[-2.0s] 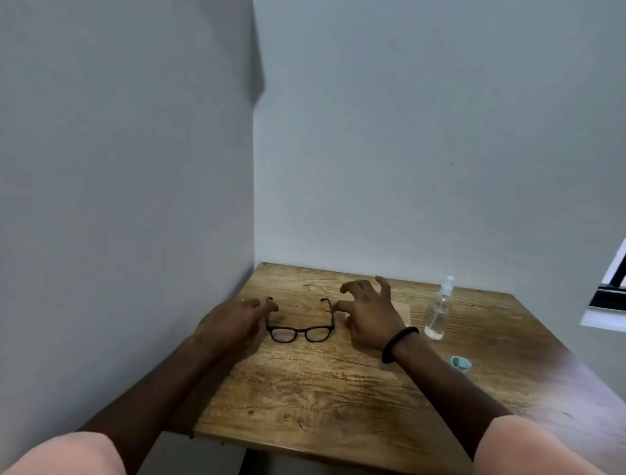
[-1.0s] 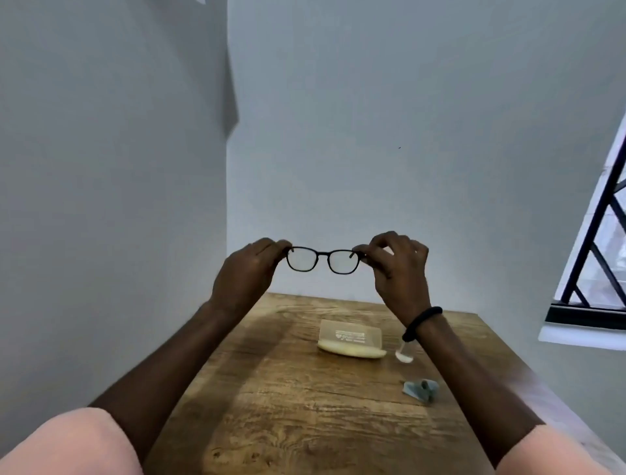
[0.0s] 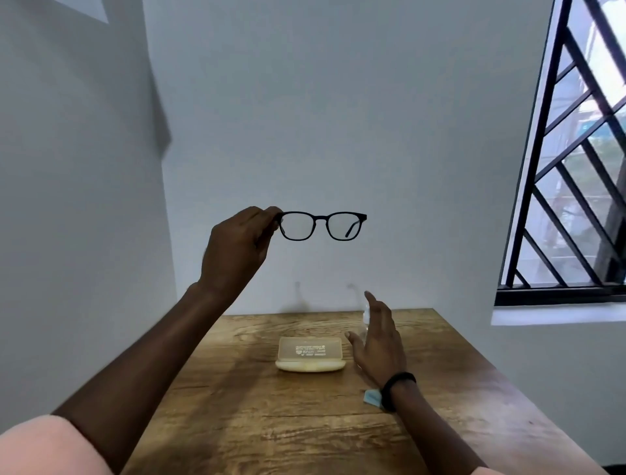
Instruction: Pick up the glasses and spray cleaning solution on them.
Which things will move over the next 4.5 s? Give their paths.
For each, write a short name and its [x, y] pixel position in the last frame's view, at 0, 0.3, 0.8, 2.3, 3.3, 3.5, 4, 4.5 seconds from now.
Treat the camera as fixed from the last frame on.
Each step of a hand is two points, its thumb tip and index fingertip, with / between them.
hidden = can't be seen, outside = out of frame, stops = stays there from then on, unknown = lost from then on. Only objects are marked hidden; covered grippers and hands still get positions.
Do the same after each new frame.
black-framed glasses: [322, 222] [314, 227] [301, 249] [274, 263] [309, 265] [303, 264] [288, 276] [287, 286]
small clear spray bottle: [365, 328] [362, 334] [357, 281] [290, 320] [354, 319] [354, 312] [305, 280] [295, 283]
left hand: [272, 218]/[277, 214] [265, 224]/[271, 216] [254, 246]/[261, 239] [222, 263]/[229, 255] [259, 262]/[265, 255] [253, 262]/[259, 254] [245, 277]/[250, 269] [243, 286]/[253, 276]
right hand: [348, 335]/[368, 293] [356, 338]/[369, 299] [346, 283]/[377, 239] [287, 316]/[291, 265] [342, 318]/[348, 276] [337, 308]/[351, 256] [309, 275]/[300, 268] [309, 282]/[307, 282]

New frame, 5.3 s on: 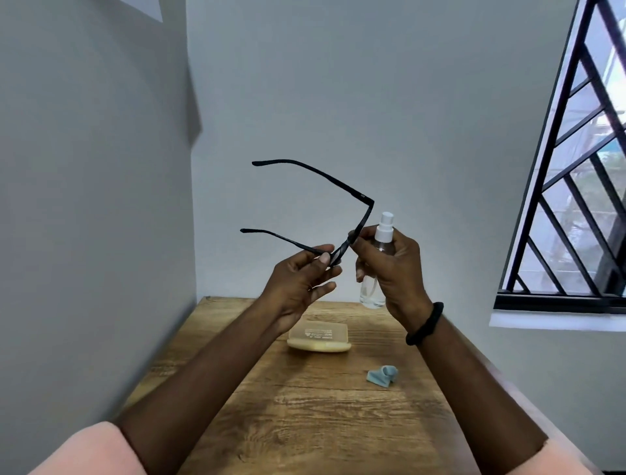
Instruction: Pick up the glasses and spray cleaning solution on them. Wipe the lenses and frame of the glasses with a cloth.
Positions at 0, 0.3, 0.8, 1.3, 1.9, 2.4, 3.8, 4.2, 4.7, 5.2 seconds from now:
black-framed glasses: [348, 239] [346, 237] [321, 229] [321, 234] [320, 235] [320, 235] [319, 248] [318, 260] [322, 265] [319, 259]
small clear spray bottle: [378, 264] [374, 276] [357, 274] [327, 280] [321, 278] [346, 274] [376, 320] [371, 328] [375, 320] [375, 320]
left hand: [328, 257]/[334, 249] [306, 247]/[311, 242] [269, 230]/[280, 223] [274, 237]/[281, 230] [277, 238]/[280, 231] [273, 234]/[278, 230] [275, 244]/[279, 241] [279, 256]/[281, 254] [284, 260]/[285, 258] [280, 257]/[282, 253]
right hand: [352, 239]/[356, 240] [354, 243]/[361, 252] [339, 274]/[361, 232] [311, 280]/[323, 237] [316, 279]/[324, 234] [340, 274]/[353, 232] [379, 306]/[390, 287] [377, 321]/[383, 308] [385, 351]/[382, 346] [379, 373]/[370, 366]

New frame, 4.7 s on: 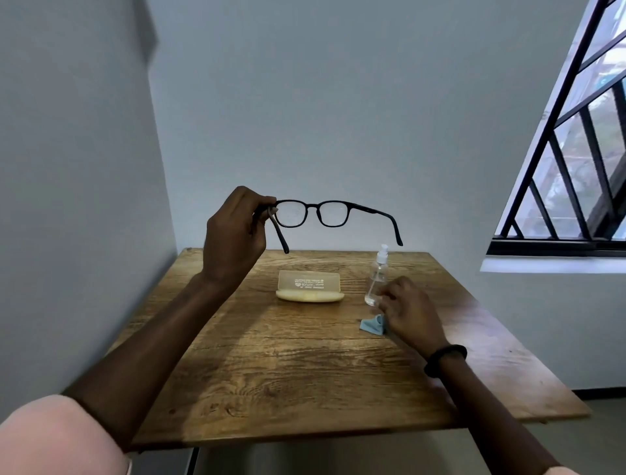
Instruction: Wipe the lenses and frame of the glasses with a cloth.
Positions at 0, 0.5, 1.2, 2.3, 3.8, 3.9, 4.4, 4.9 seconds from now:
black-framed glasses: [313, 210] [309, 203] [322, 205] [316, 199] [312, 192] [314, 194] [319, 200] [311, 192]
light blue cleaning cloth: [373, 324] [369, 328] [325, 229] [287, 214] [281, 211] [285, 208] [358, 193] [329, 209]
left hand: [268, 205]/[269, 202] [262, 201]/[265, 196] [270, 205]/[273, 198] [254, 216]/[274, 197] [250, 210]/[272, 189] [249, 207]/[269, 188] [247, 210]/[267, 192] [241, 199]/[259, 185]
right hand: [379, 301]/[377, 295] [373, 322]/[364, 315] [340, 230]/[334, 217] [314, 220]/[316, 221] [298, 212]/[297, 210] [303, 217]/[303, 216] [362, 199]/[362, 206] [335, 215]/[332, 210]

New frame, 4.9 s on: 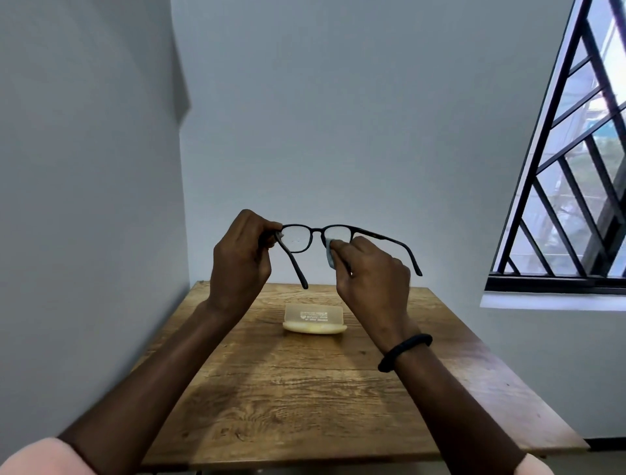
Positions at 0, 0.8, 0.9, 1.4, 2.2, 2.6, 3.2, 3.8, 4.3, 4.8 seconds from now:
black-framed glasses: [317, 233] [317, 233] [316, 234] [323, 240] [314, 239] [317, 244] [341, 232] [332, 226] [328, 226] [326, 227]
light blue cleaning cloth: [332, 252] [330, 244] [330, 250] [346, 241] [321, 244] [330, 244] [303, 255] [315, 256] [338, 252] [362, 241]
left hand: [258, 238]/[273, 227] [258, 236]/[272, 228] [255, 237]/[269, 229] [255, 250]/[276, 238] [259, 245]/[276, 235] [268, 249]/[277, 240] [279, 252]/[291, 251] [296, 255]/[296, 257] [300, 255]/[298, 251] [299, 256]/[297, 249]
right hand: [337, 253]/[335, 248] [334, 240]/[333, 239] [335, 249]/[334, 249] [356, 240]/[355, 248] [327, 242]/[327, 245] [336, 237]/[332, 232] [301, 259]/[302, 242] [307, 252]/[308, 242] [333, 240]/[337, 233] [367, 236]/[367, 229]

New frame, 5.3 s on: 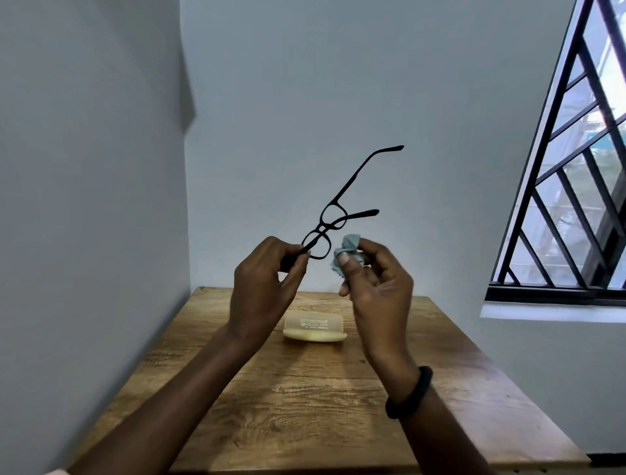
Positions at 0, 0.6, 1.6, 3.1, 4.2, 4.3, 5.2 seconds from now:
black-framed glasses: [324, 228] [323, 235] [311, 289] [316, 263] [303, 269] [295, 272] [301, 283]
light blue cleaning cloth: [347, 254] [330, 264] [359, 290] [347, 258] [393, 238] [399, 237] [308, 287]
left hand: [303, 255]/[299, 250] [311, 269]/[308, 269] [277, 269]/[279, 266] [300, 267]/[296, 261] [280, 264]/[280, 257] [272, 264]/[271, 259] [280, 263]/[280, 271]
right hand: [344, 255]/[350, 241] [321, 261]/[320, 260] [352, 286]/[348, 285] [345, 255]/[343, 253] [392, 233]/[388, 227] [399, 234]/[397, 226] [318, 302]/[313, 291]

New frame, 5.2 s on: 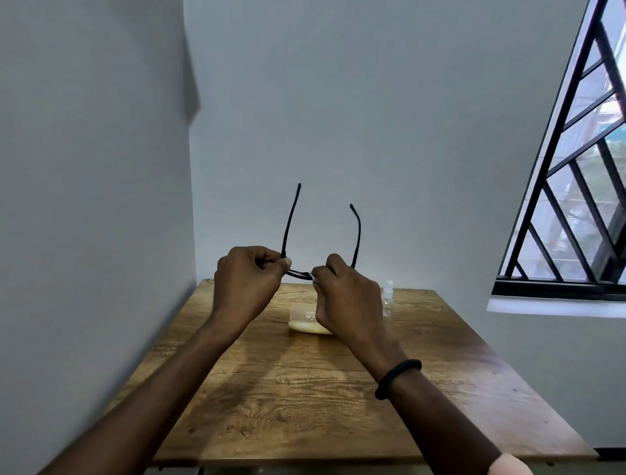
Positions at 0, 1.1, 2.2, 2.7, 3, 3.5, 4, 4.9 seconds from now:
black-framed glasses: [307, 275] [335, 266] [316, 260] [329, 258] [313, 258] [300, 275] [319, 262] [320, 254]
light blue cleaning cloth: [314, 279] [347, 260] [300, 278] [320, 278] [324, 264] [295, 264] [345, 266] [332, 277]
left hand: [286, 255]/[286, 263] [282, 270]/[294, 257] [275, 268]/[292, 254] [279, 258]/[287, 247] [280, 260]/[292, 247] [269, 261]/[287, 247] [266, 258]/[275, 249] [267, 252]/[274, 241]
right hand: [324, 294]/[319, 283] [346, 262]/[341, 258] [327, 288]/[303, 271] [340, 286]/[324, 271] [338, 267]/[326, 254] [318, 270]/[297, 256] [361, 269]/[350, 253] [349, 278]/[335, 265]

